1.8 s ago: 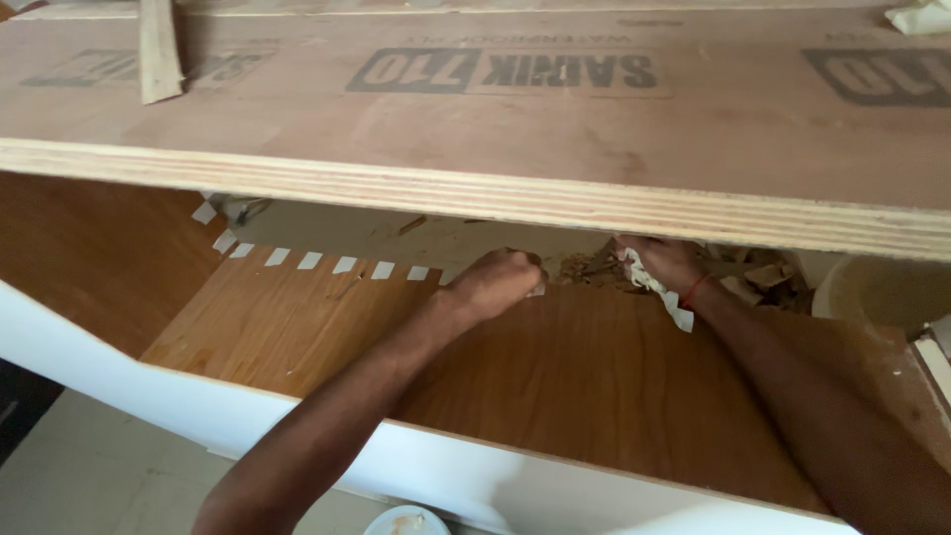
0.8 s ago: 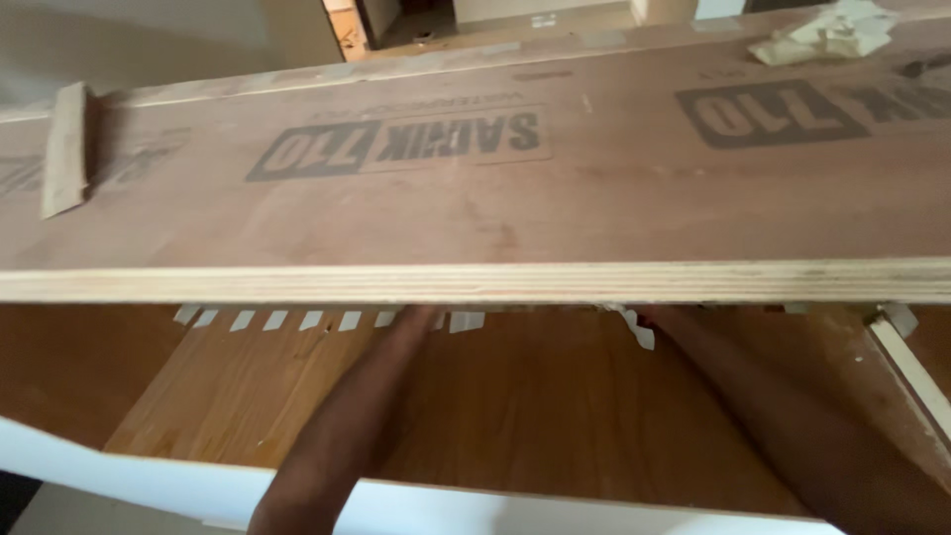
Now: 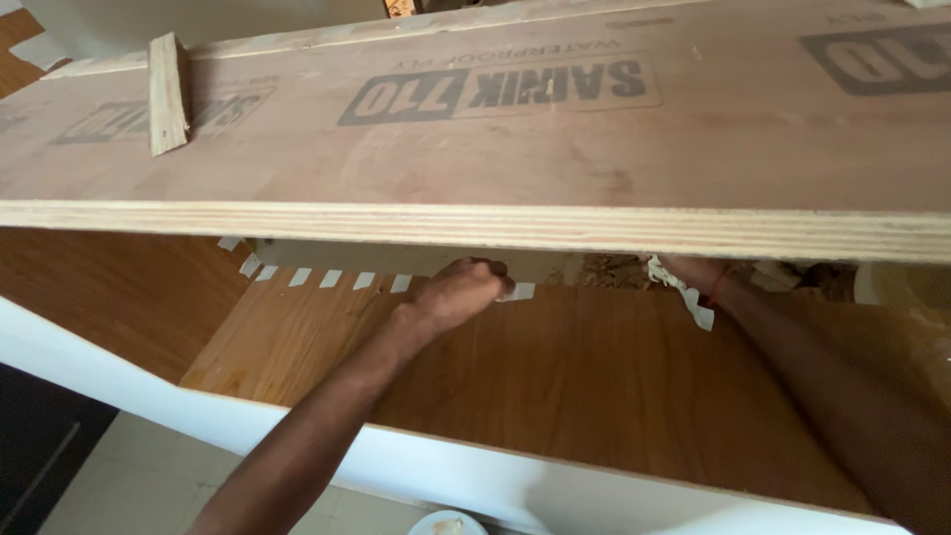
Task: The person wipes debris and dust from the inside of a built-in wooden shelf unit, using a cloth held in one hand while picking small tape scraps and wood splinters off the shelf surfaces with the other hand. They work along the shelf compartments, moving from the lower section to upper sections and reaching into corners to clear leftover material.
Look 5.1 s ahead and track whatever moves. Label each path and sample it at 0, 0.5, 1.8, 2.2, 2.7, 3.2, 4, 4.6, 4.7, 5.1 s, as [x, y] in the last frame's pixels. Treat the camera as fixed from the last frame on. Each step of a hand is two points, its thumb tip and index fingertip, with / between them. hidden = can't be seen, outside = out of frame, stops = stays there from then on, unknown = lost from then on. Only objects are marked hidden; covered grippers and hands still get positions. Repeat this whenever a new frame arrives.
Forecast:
crumpled wad of masking tape: [673, 282] [670, 281] [671, 296] [673, 295] [665, 286] [649, 290] [641, 279] [642, 288] stops
small masking tape strip: [523, 291] [523, 291] [476, 290] [479, 292] [498, 264] [522, 228] [598, 250] hidden hidden hidden
small masking tape strip: [505, 296] [505, 296] [505, 296] [505, 296] [505, 296] [505, 296] [505, 296] [484, 295] [482, 293] [491, 274]
left hand: [494, 292]/[501, 302] [505, 300]/[517, 290] [484, 222]/[474, 217] [531, 265]/[525, 258] [528, 266]/[534, 262] [524, 199]/[507, 183] [479, 283]/[487, 270] [473, 287]/[472, 291] [472, 298]/[464, 293] [474, 273]/[477, 268]
right hand: [633, 226]/[631, 231] [622, 232]/[623, 242] [621, 247]/[627, 241] [617, 244]/[624, 241] [611, 236]/[615, 240] [606, 243]/[590, 226] [619, 236]/[608, 221] [610, 232]/[599, 246] [610, 234]/[599, 247] [604, 246]/[589, 251]

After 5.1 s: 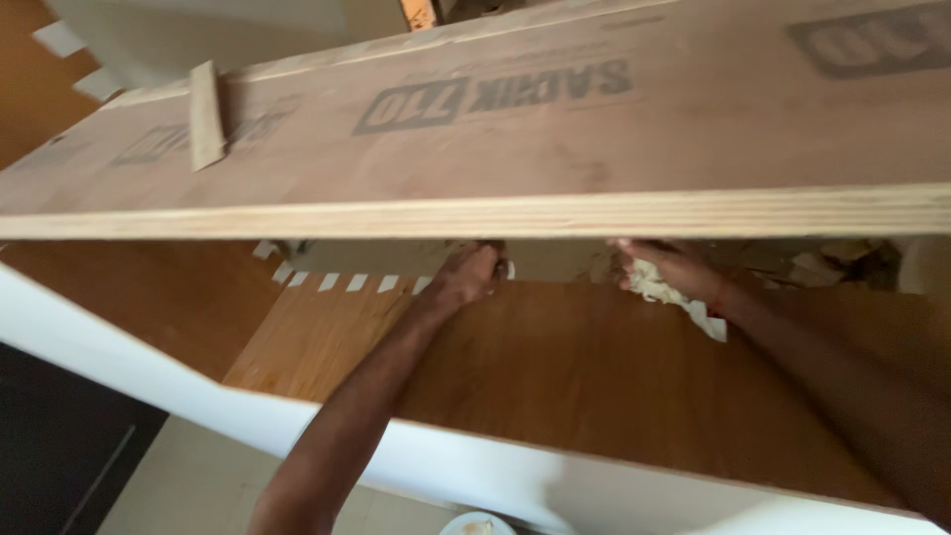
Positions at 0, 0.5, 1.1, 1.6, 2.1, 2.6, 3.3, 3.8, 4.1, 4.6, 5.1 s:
crumpled wad of masking tape: [663, 290] [658, 300] [662, 297] [649, 300] [643, 308] [658, 297] [657, 291] [659, 305] [675, 290] stops
small masking tape strip: [484, 285] [484, 285] [484, 285] [484, 285] [484, 285] [489, 285] [494, 286] [575, 257] [633, 237] hidden hidden
left hand: [496, 274]/[498, 269] [482, 249]/[481, 242] [514, 263]/[511, 251] [519, 240]/[509, 228] [603, 277]/[600, 253] [473, 286]/[483, 282] [481, 282]/[472, 289] [570, 245]/[563, 228] [578, 263]/[577, 253] [453, 293]/[458, 291] [450, 285]/[464, 280]
right hand: [624, 242]/[609, 248] [620, 259]/[613, 265] [618, 253]/[607, 248] [607, 260]/[598, 250] [604, 279]/[594, 274] [625, 263]/[620, 268] [625, 250]/[621, 270] [614, 267]/[604, 253] [631, 243]/[620, 248] [631, 251]/[632, 253] [634, 243]/[633, 259]

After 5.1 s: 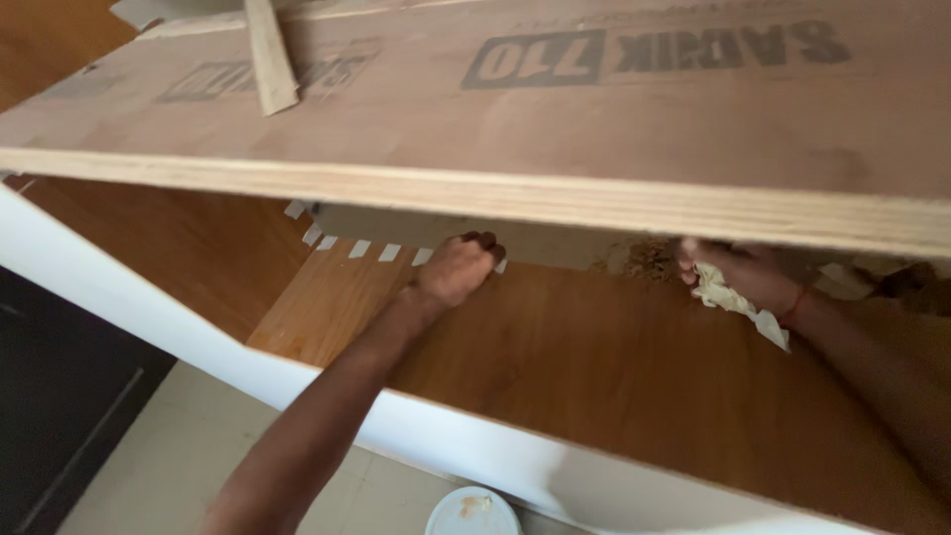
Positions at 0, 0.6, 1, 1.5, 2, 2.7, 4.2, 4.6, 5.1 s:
crumpled wad of masking tape: [725, 297] [677, 289] [580, 259] [592, 263] [557, 254] [536, 245] [535, 247] [525, 239] [484, 241]
small masking tape strip: [501, 265] [510, 246] hidden hidden hidden hidden hidden hidden hidden
left hand: [482, 264]/[496, 259] [503, 239]/[503, 244] [490, 214]/[502, 218] [444, 257]/[446, 246] [465, 248]/[468, 249] [458, 247]/[449, 248] [438, 250]/[433, 251] [427, 249]/[424, 256] [430, 236]/[425, 231]
right hand: [686, 239]/[681, 255] [611, 253]/[611, 241] [496, 252]/[502, 257] [538, 250]/[532, 256] [506, 229]/[521, 239] [488, 248]/[484, 240] [507, 228]/[496, 230] [494, 216]/[484, 222] [438, 253]/[442, 241]

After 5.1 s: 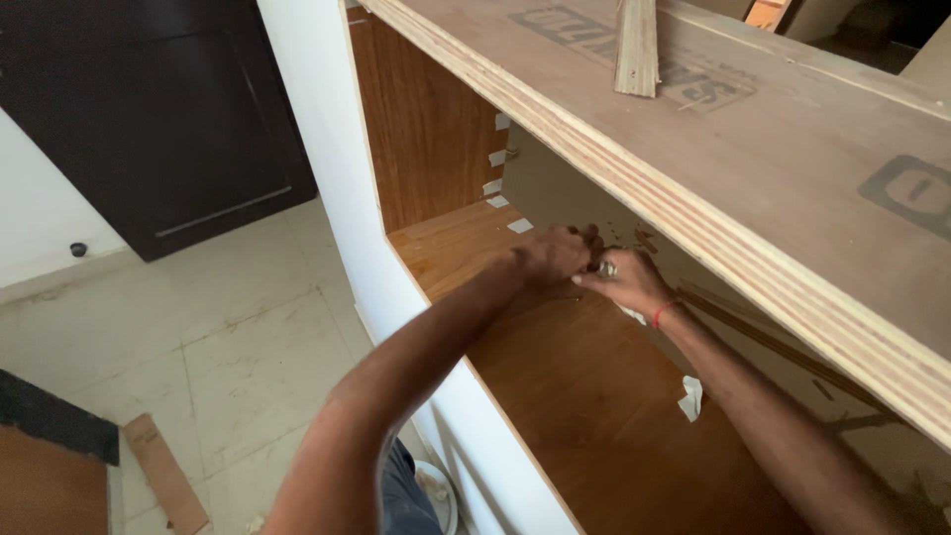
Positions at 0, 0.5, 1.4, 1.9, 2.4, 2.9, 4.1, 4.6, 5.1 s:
crumpled wad of masking tape: [624, 302] hidden hidden hidden [636, 266] [611, 278] [591, 249] [578, 249] [580, 260]
twisted white tape scrap: [689, 397] [691, 404] [691, 383] [675, 390] [696, 340] [692, 369] [652, 343] [640, 349] [637, 355]
left hand: [578, 260]/[577, 253] [544, 229]/[543, 222] [544, 244]/[541, 249] [544, 238]/[541, 241] [541, 254]/[537, 255] [547, 232]/[553, 214] [513, 228]/[512, 225] [518, 235]/[512, 218] [528, 229]/[516, 220]
right hand: [577, 281]/[587, 273] [584, 266]/[585, 271] [580, 268]/[576, 273] [575, 255]/[584, 261] [636, 213]/[641, 220] [572, 248]/[574, 253] [582, 213]/[578, 203] [563, 211]/[555, 210] [539, 231]/[550, 226]

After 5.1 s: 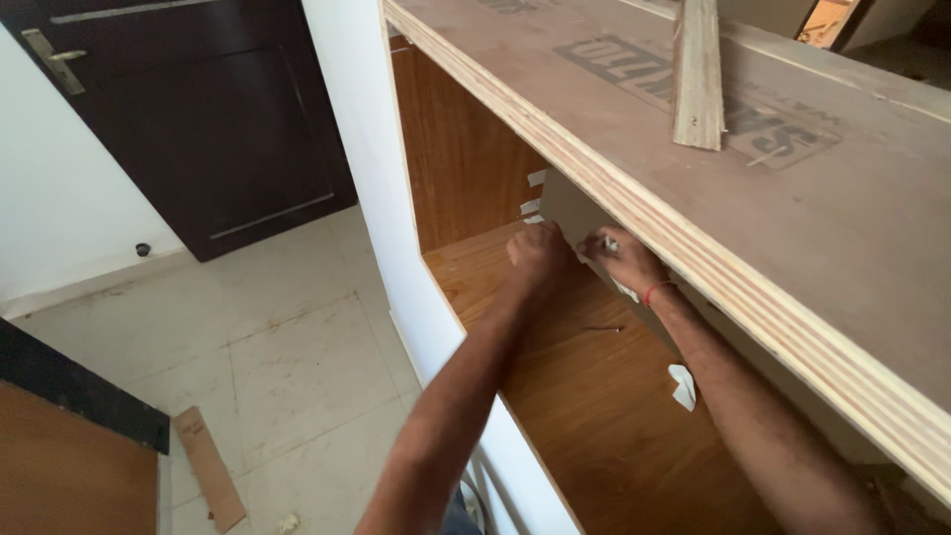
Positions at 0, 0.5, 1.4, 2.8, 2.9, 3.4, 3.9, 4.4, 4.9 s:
crumpled wad of masking tape: [621, 282] [613, 269] [651, 223] [549, 228] [531, 226] [510, 232] stops
small masking tape strip: hidden [561, 246] [561, 246] hidden hidden [571, 245] [572, 246] [579, 244] [586, 243]
twisted white tape scrap: [682, 386] [677, 380] [688, 367] hidden hidden hidden hidden hidden hidden
left hand: [567, 248]/[554, 238] [577, 195]/[572, 191] [701, 371]/[680, 359] [540, 195]/[539, 206] [520, 188]/[511, 207] [540, 246]/[518, 225] [537, 240]/[516, 226] stops
right hand: [578, 251]/[589, 246] [573, 233]/[577, 224] [674, 197]/[657, 206] [594, 197]/[576, 178] [592, 204]/[589, 174] [584, 239]/[568, 240] [584, 236]/[573, 240] [573, 245]/[571, 243] [594, 231]/[598, 234]

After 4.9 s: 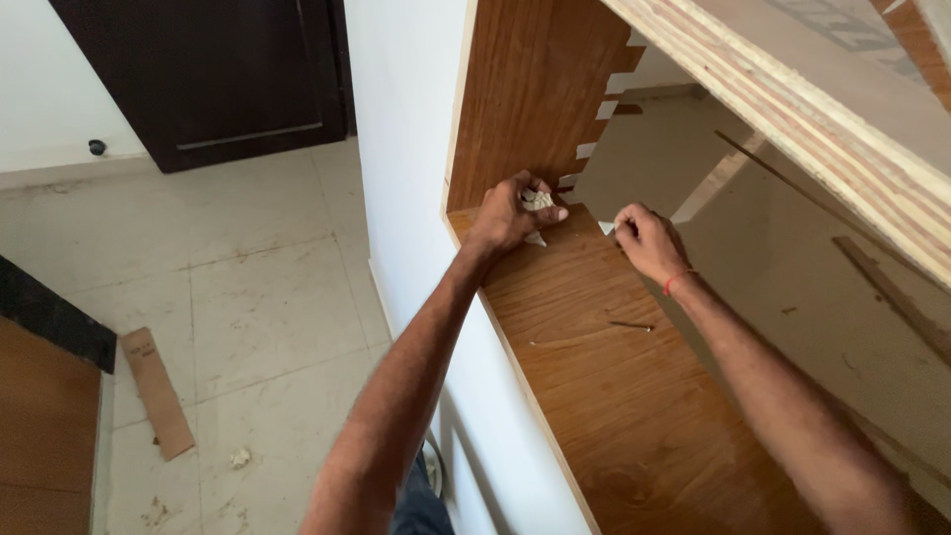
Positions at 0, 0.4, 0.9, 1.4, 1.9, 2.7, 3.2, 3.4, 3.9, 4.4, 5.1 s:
crumpled wad of masking tape: [536, 201] [533, 200] [535, 203] [535, 208] [537, 210] [539, 211] [547, 216] [554, 231] [552, 249] [544, 237] [527, 216]
small masking tape strip: [606, 227] hidden hidden hidden hidden hidden [642, 211] hidden hidden hidden hidden
left hand: [566, 214]/[545, 198] [563, 215]/[543, 197] [561, 220]/[547, 206] [561, 221]/[548, 210] [563, 225]/[549, 211] [567, 225]/[553, 209] [573, 231]/[564, 202] [577, 240]/[587, 197] [573, 259]/[571, 243] [562, 223]/[551, 223] [539, 192]/[526, 192]
right hand: [619, 217]/[621, 220] [597, 224]/[593, 224] [600, 218]/[591, 212] [575, 228]/[573, 229] [580, 213]/[578, 210] [589, 222]/[577, 225] [635, 213]/[632, 213] [589, 214]/[596, 203] [573, 242]/[566, 197] [575, 217]/[564, 210] [582, 199]/[577, 198]

